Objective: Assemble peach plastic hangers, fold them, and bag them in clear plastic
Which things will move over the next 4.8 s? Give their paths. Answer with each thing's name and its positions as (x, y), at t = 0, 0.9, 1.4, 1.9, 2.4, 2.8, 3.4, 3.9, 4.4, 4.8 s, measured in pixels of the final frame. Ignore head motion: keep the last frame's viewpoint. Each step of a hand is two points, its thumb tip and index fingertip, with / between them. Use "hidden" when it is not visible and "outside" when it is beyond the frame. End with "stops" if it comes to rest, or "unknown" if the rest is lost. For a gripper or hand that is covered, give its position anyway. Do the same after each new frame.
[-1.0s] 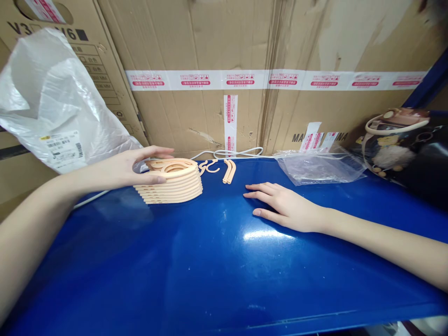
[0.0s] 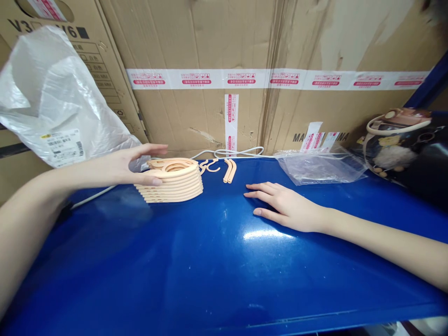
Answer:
long peach hanger arm: (228, 171) (228, 171) (228, 171) (228, 171) (228, 171) (228, 171) (228, 171) (224, 173) (249, 178) (249, 178)
long peach hanger arm: (233, 171) (233, 171) (233, 171) (233, 171) (233, 171) (233, 171) (233, 171) (228, 174) (255, 178) (254, 179)
small notched peach hanger extension: (204, 164) (204, 164) (204, 164) (204, 164) (204, 164) (204, 164) (203, 171) (212, 165) (227, 165) (225, 165)
left hand: (162, 177)/(166, 148) (145, 170)/(150, 150) (148, 167)/(148, 165) (153, 166)/(155, 166) (182, 156)/(194, 149) (231, 221)/(238, 206) (230, 220)/(238, 206) (223, 196)/(226, 183) (237, 179)/(240, 173) (237, 182)/(233, 173)

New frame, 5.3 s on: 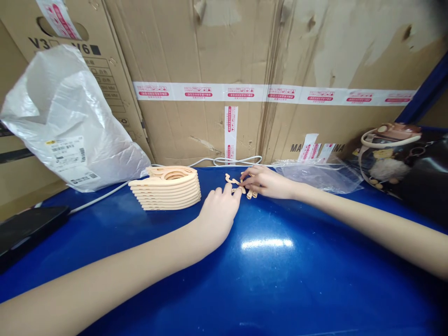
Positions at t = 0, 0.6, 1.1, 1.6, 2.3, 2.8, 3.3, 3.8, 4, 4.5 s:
peach plastic hanger hook: (211, 176) (211, 176) (211, 176) (211, 176) (211, 176) (211, 176) (239, 176) (233, 187) (232, 189) (231, 177)
long peach hanger arm: (255, 192) (252, 177) stops
small notched peach hanger extension: (232, 181) (216, 219) (194, 226) (228, 197) (233, 207) (233, 205) (234, 196) (230, 196) stops
small notched peach hanger extension: (213, 191) (225, 204) (225, 214) (230, 215) (232, 213) (235, 209) (235, 199) hidden hidden hidden
left hand: (225, 203)/(236, 194) (208, 231)/(212, 224) (177, 245)/(175, 250) (220, 205)/(219, 212) (227, 217)/(222, 219) (218, 216)/(222, 218) (222, 215)/(225, 202) (226, 218)/(227, 201) (225, 219)/(225, 202) (224, 211)/(224, 192)
right hand: (246, 186)/(239, 188) (240, 232)/(224, 226) (234, 204)/(228, 198) (239, 214)/(242, 212) (240, 208)/(241, 205) (243, 192)/(245, 192) (241, 179)/(243, 182) (242, 181)/(236, 181) (243, 186)/(237, 191) (240, 187)/(239, 189)

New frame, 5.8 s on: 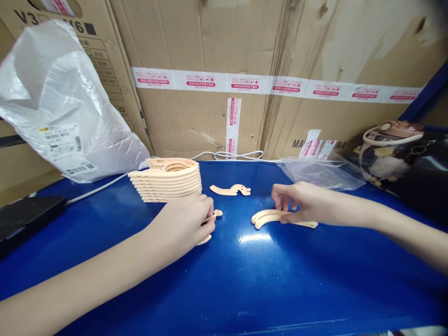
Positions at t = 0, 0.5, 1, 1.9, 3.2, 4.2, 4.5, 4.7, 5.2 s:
peach plastic hanger hook: (213, 216) (232, 194) (230, 186) (251, 180) (249, 185) (250, 182) (249, 183) stops
long peach hanger arm: (277, 218) (238, 222) (238, 222) (238, 222) (224, 215) (226, 209) (230, 209) stops
long peach hanger arm: (274, 213) (245, 216) stops
left hand: (212, 216)/(206, 223) (227, 198)/(228, 203) (230, 200)/(227, 201) (224, 196)/(215, 201) (225, 191)/(223, 198) (231, 211)/(221, 222) (233, 214)/(220, 224) (234, 215)/(222, 224) (236, 217)/(227, 222)
right hand: (280, 218)/(280, 209) (237, 213)/(237, 200) (245, 193)/(238, 189) (245, 190)/(245, 201) (245, 197)/(244, 189) (246, 193)/(241, 175) (245, 196)/(239, 177) stops

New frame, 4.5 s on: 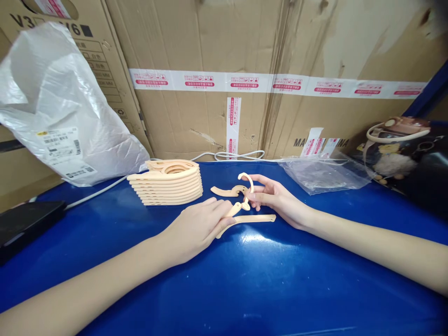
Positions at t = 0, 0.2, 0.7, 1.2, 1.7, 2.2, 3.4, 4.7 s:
peach plastic hanger hook: (250, 185) (249, 185) (248, 186) (249, 188) (251, 186) (250, 186) (227, 184) (228, 193)
long peach hanger arm: (231, 212) (231, 213) (231, 215) (230, 216) (232, 214) (232, 214) (204, 234) (204, 237)
long peach hanger arm: (246, 218) (246, 218) (246, 218) (246, 218) (246, 218) (246, 218) (244, 203) (240, 221)
left hand: (234, 217)/(221, 228) (235, 218)/(223, 228) (238, 221)/(228, 225) (237, 220)/(229, 218) (235, 217)/(228, 219) (236, 219)/(228, 217) (239, 214)/(237, 212) (236, 215)/(238, 219)
right hand: (246, 198)/(240, 178) (246, 198)/(239, 179) (246, 199)/(238, 180) (245, 201)/(238, 181) (246, 199)/(243, 177) (245, 199)/(242, 176) (251, 208)/(246, 214) (244, 228)/(242, 225)

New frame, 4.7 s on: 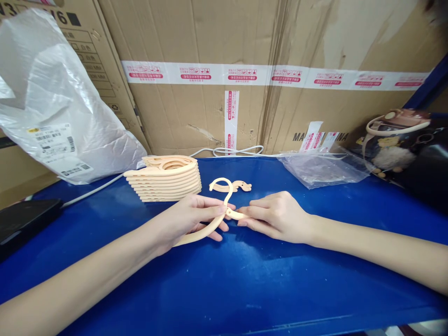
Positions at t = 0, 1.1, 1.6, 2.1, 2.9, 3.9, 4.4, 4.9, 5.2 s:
peach plastic hanger hook: (227, 188) hidden (253, 181) (264, 188) hidden (254, 186) (252, 188) stops
long peach hanger arm: (203, 231) (229, 217) (251, 210) (260, 197) (258, 211) (243, 209) (242, 211) stops
long peach hanger arm: (239, 216) (242, 186) (253, 172) (258, 181) (246, 190) (257, 177) (255, 179) stops
small notched peach hanger extension: (233, 187) (233, 187) (233, 187) (235, 186) (230, 208) (229, 203) (228, 209) stops
small notched peach hanger extension: (233, 189) (233, 189) (233, 189) (235, 189) (228, 211) hidden hidden hidden hidden
left hand: (235, 209)/(237, 214) (241, 221)/(230, 236) (241, 215)/(247, 208) (244, 222)/(237, 190) (224, 212)/(221, 216) (228, 205)/(219, 219) (234, 216)/(221, 223) (233, 216)/(217, 222) (233, 216)/(217, 223)
right hand: (243, 222)/(241, 219) (247, 209)/(239, 204) (270, 182)/(265, 184) (279, 185)/(271, 187) (252, 216)/(255, 207) (249, 213)/(241, 207) (249, 215)/(237, 208) stops

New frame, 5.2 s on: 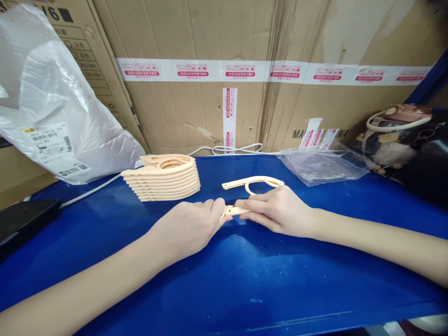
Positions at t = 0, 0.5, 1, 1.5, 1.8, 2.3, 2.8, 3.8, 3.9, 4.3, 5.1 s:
peach plastic hanger hook: (249, 188) (248, 189) (248, 193) (240, 194) (233, 191) (238, 179) (236, 197) (267, 245) (266, 243) (250, 229) (235, 210)
long peach hanger arm: (239, 211) (240, 210) (248, 213) (253, 222) (244, 244) (228, 240) (242, 228) (274, 297) (272, 296) (233, 233) (224, 207)
long peach hanger arm: (253, 179) (252, 181) (243, 186) (238, 186) (236, 181) (246, 178) (239, 187) (290, 256) (289, 253) (254, 250) (237, 220)
small notched peach hanger extension: (225, 211) (223, 215) (219, 217) (219, 234) (214, 252) (214, 237) (218, 210) (251, 243) (251, 241) (250, 221) (237, 200)
small notched peach hanger extension: hidden hidden hidden (225, 208) (225, 208) (225, 208) (220, 211) (210, 216) (211, 216) (248, 184) (251, 178)
left hand: (230, 215)/(214, 222) (232, 216)/(216, 218) (229, 218)/(217, 223) (234, 239)/(217, 238) (228, 226)/(228, 229) (230, 220)/(229, 210) (229, 229)/(233, 223) (233, 253)/(259, 269) (232, 250)/(259, 267) (220, 235)/(244, 241) (221, 223)/(232, 218)
right hand: (245, 215)/(231, 206) (245, 215)/(233, 208) (254, 201)/(249, 200) (251, 185)/(247, 193) (251, 191)/(238, 192) (250, 190)/(244, 186) (256, 198)/(241, 198) (236, 213)/(230, 209) (236, 211)/(232, 211) (257, 165)/(257, 168) (248, 183)/(252, 188)

